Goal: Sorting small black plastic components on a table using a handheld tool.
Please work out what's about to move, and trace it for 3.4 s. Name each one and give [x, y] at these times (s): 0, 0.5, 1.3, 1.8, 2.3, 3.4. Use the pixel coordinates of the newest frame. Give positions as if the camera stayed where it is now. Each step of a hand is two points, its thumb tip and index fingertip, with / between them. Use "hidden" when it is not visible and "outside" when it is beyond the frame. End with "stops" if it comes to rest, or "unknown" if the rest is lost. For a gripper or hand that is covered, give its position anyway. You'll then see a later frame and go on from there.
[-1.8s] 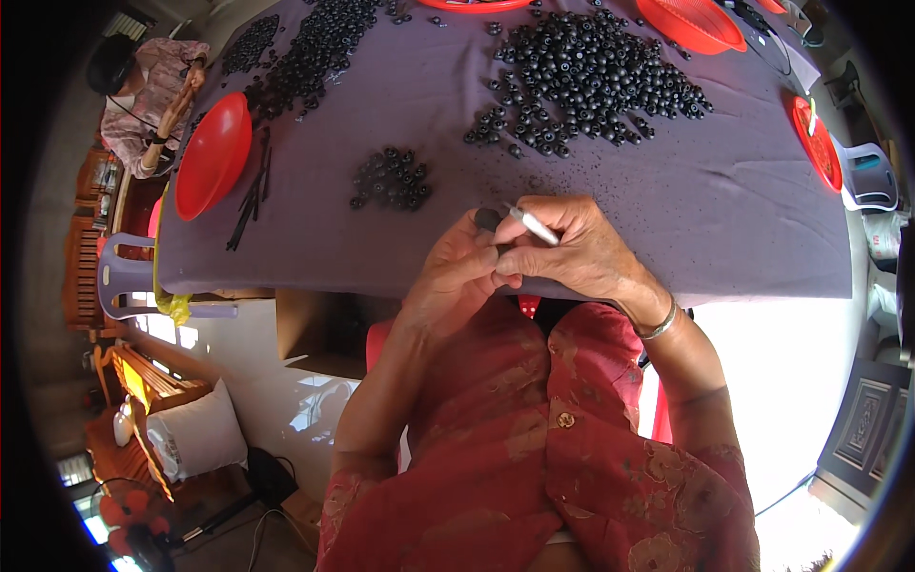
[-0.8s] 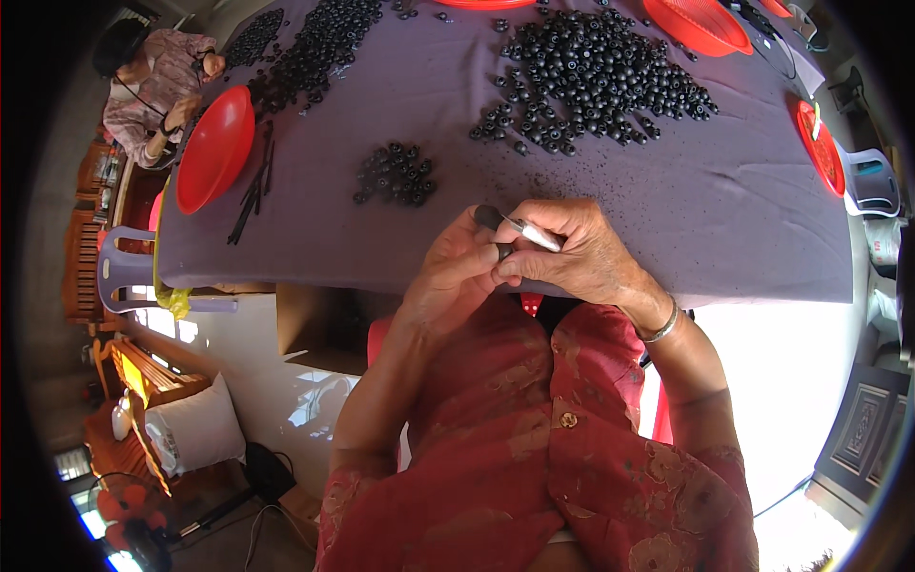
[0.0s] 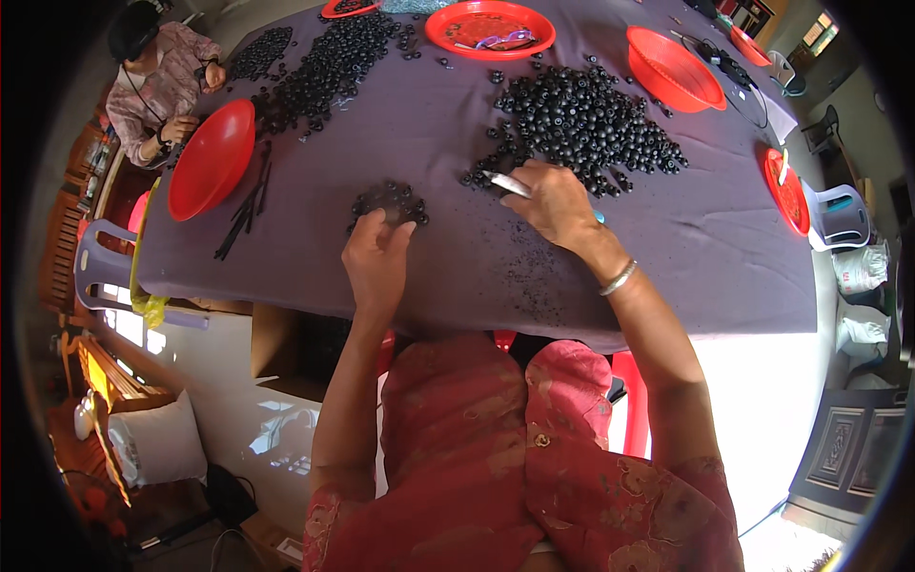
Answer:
white craft knife with blue end: [515, 186] [544, 263] [544, 277] [511, 289] [511, 288] [553, 236]
black plastic bead: hidden [504, 270] [504, 294] [480, 275] [480, 275] hidden
left hand: [407, 229]/[391, 217] [491, 270]/[499, 256] [498, 290]/[496, 275] [467, 269]/[468, 261] [467, 272]/[471, 266] [467, 267]/[465, 260]
right hand: [515, 203]/[520, 190] [501, 282]/[506, 262] [503, 306]/[504, 295] [502, 307]/[503, 264] [502, 304]/[498, 269] [548, 245]/[556, 239]

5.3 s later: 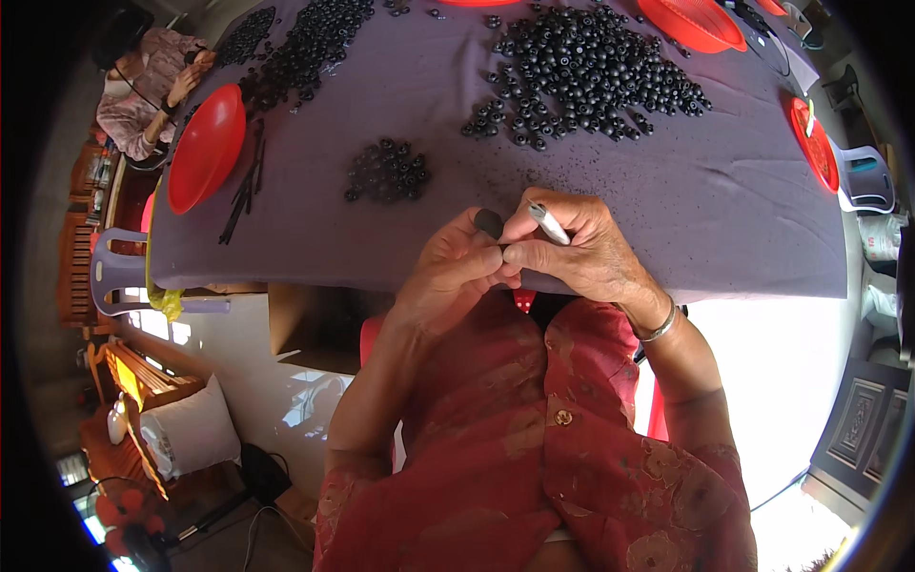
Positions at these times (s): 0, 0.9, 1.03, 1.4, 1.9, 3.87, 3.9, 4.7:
white craft knife with blue end: [552, 226] [520, 240] [519, 238] [539, 201] [500, 238] [526, 232] [524, 237] [545, 232]
black plastic bead: [503, 250] [484, 231] [485, 231] [495, 236] hidden hidden hidden hidden
left hand: [500, 250]/[499, 229] [472, 229]/[475, 214] [483, 236]/[481, 217] [485, 235]/[484, 217] [459, 248]/[479, 223] [493, 231]/[493, 206] [496, 235]/[492, 207] [479, 236]/[485, 221]
right hand: [507, 259]/[511, 252] [511, 260]/[509, 222] [512, 251]/[511, 218] [531, 214]/[529, 196] [485, 247]/[495, 248] [513, 244]/[510, 227] stops

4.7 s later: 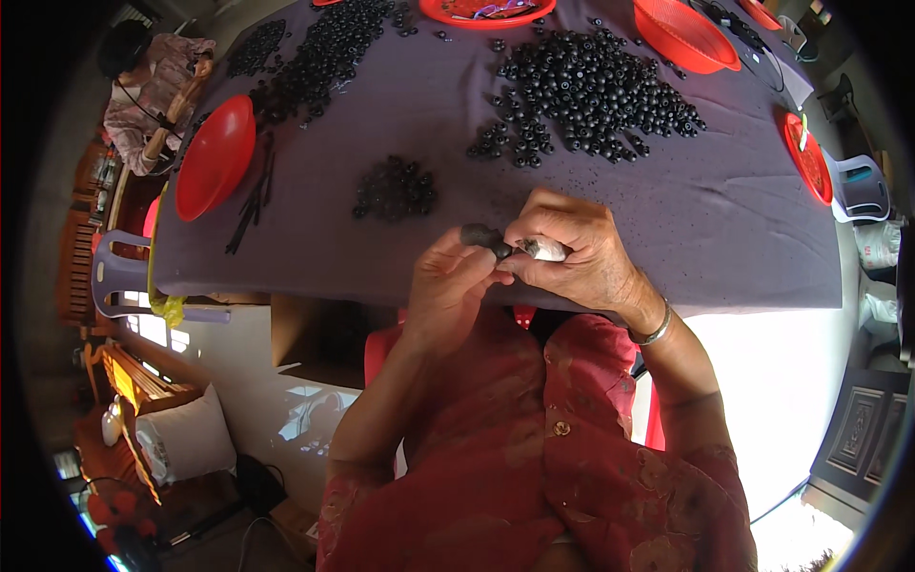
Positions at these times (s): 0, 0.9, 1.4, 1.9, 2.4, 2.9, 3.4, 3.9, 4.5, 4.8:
white craft knife with blue end: [546, 249] [536, 224] [508, 249] [510, 242] [511, 248] [509, 246] [538, 207] [545, 207] [551, 198] [552, 195]
black plastic bead: [502, 250] [496, 256] [474, 240] [473, 238] [477, 240] [475, 242] [498, 257] hidden hidden hidden
small bunch of black plastic beads: [396, 190] [396, 190] [396, 190] [396, 190] [396, 190] [396, 190] [396, 190] [396, 190] [410, 187] [416, 180]
left hand: [483, 252]/[490, 239] [488, 254]/[493, 241] [460, 235]/[460, 220] [460, 236]/[463, 222] [462, 234]/[464, 222] [464, 241]/[465, 222] [492, 254]/[487, 226] [495, 250]/[491, 226] [454, 206]/[412, 152] [455, 192]/[431, 160]
right hand: [510, 263]/[512, 240] [502, 264]/[505, 258] [500, 269]/[499, 236] [501, 261]/[501, 227] [505, 266]/[503, 229] [502, 262]/[500, 234] [527, 223]/[526, 200] [523, 217]/[538, 218] [546, 204]/[564, 203] [546, 201]/[564, 199]

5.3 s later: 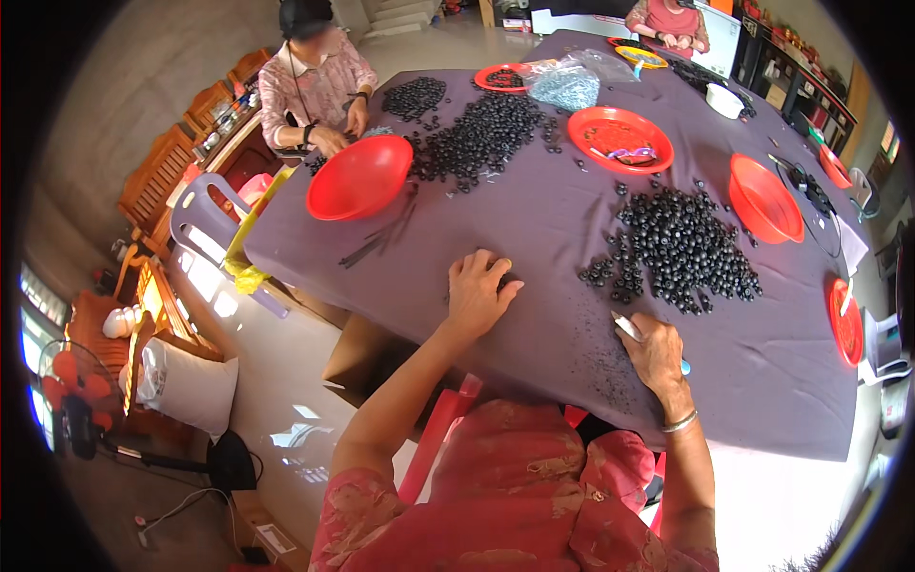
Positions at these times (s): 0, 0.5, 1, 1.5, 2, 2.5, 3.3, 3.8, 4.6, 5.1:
white craft knife with blue end: [631, 329] [631, 325] [629, 326] [616, 321] [629, 305] [766, 258] [634, 343] [640, 345] [766, 270] [718, 311]
left hand: [518, 285]/[508, 265] [422, 319]/[405, 307] [492, 268]/[484, 254] [452, 254]/[450, 242] [401, 300]/[402, 289] [420, 337]/[412, 330] [575, 383]/[563, 376] [578, 382]/[567, 376] [565, 379]/[558, 373] [578, 383]/[564, 379]
right hand: [623, 332]/[639, 334] [625, 327]/[640, 329] [623, 330]/[638, 331] [616, 331]/[624, 324] [632, 319]/[638, 305] [761, 261]/[776, 245] [638, 356]/[637, 339] [642, 352]/[641, 337] [763, 274]/[776, 256] [718, 317]/[720, 297]

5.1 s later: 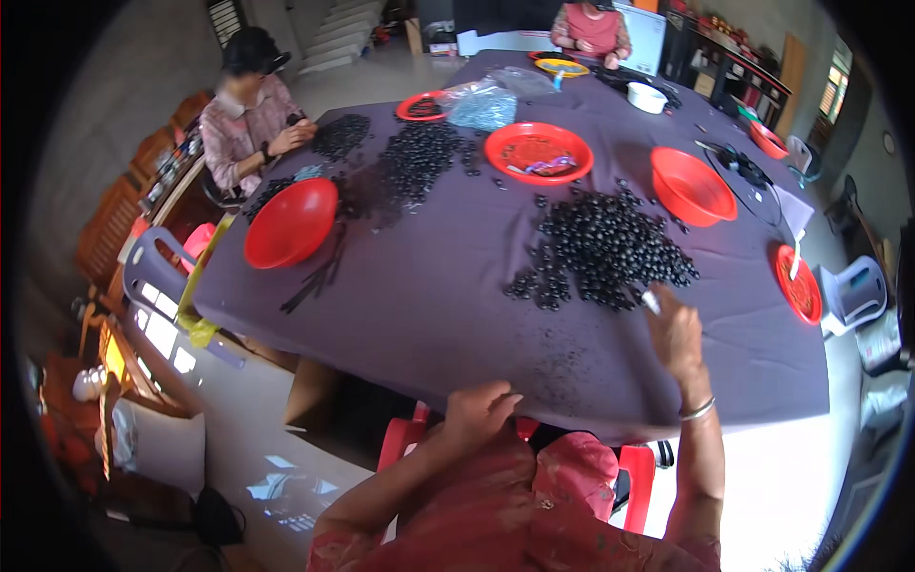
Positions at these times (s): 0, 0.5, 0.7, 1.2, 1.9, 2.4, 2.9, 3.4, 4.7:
white craft knife with blue end: [652, 303] [614, 323] [618, 326] [640, 315] [656, 296] [607, 277] [561, 296] [598, 321] [566, 363]
left hand: [519, 396]/[506, 395] [516, 397]/[506, 392] [517, 395]/[507, 391] [518, 401]/[505, 399] [518, 396]/[499, 400] [519, 396]/[503, 399] [524, 397]/[509, 396] [521, 399]/[508, 397] [540, 360]/[540, 353]
right hand: [653, 308]/[652, 289] [622, 333]/[619, 309] [625, 334]/[624, 312] [652, 320]/[646, 304] [647, 307]/[655, 294] [593, 300]/[599, 262] [558, 305]/[556, 289] [598, 331]/[593, 302] [555, 367]/[552, 352]

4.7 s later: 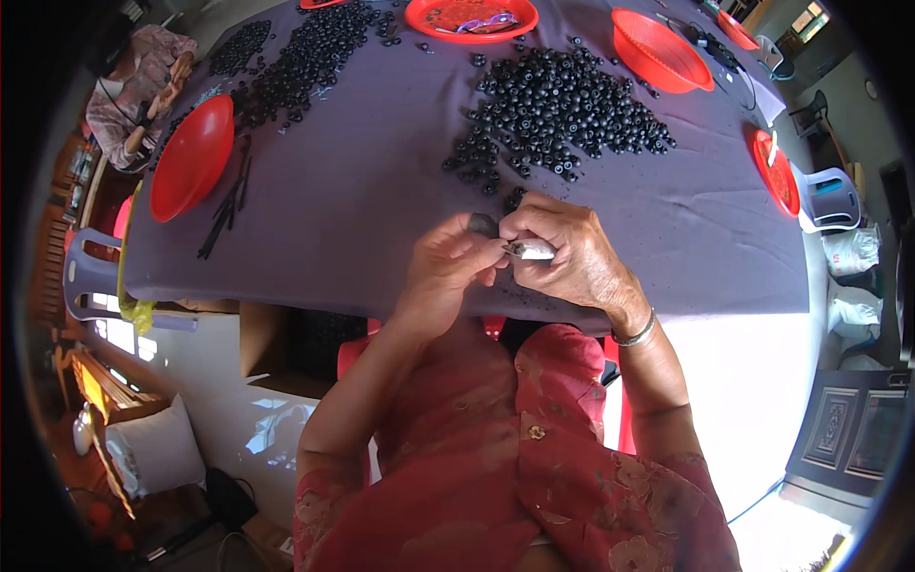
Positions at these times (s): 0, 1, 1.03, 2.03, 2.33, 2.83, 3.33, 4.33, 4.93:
white craft knife with blue end: [535, 250] [536, 261] [538, 259] [494, 266] [503, 243] [514, 273] [569, 195] [541, 268] [543, 239]
black plastic bead: hidden [483, 271] [480, 269] [462, 256] [501, 283] [484, 276] [449, 258] [378, 220] [378, 220]
left hand: [501, 248]/[500, 240] [475, 263]/[474, 250] [473, 263]/[471, 249] [451, 253]/[453, 242] [491, 282]/[491, 259] [479, 275]/[475, 249] [400, 230]/[394, 222] [481, 276]/[486, 248] [471, 266]/[472, 249]
right hand: [521, 256]/[515, 238] [496, 278]/[490, 253] [498, 280]/[493, 248] [482, 286]/[487, 250] [504, 248]/[504, 227] [479, 295]/[478, 273] [554, 208]/[563, 200] [494, 295]/[492, 269] [502, 251]/[498, 237]

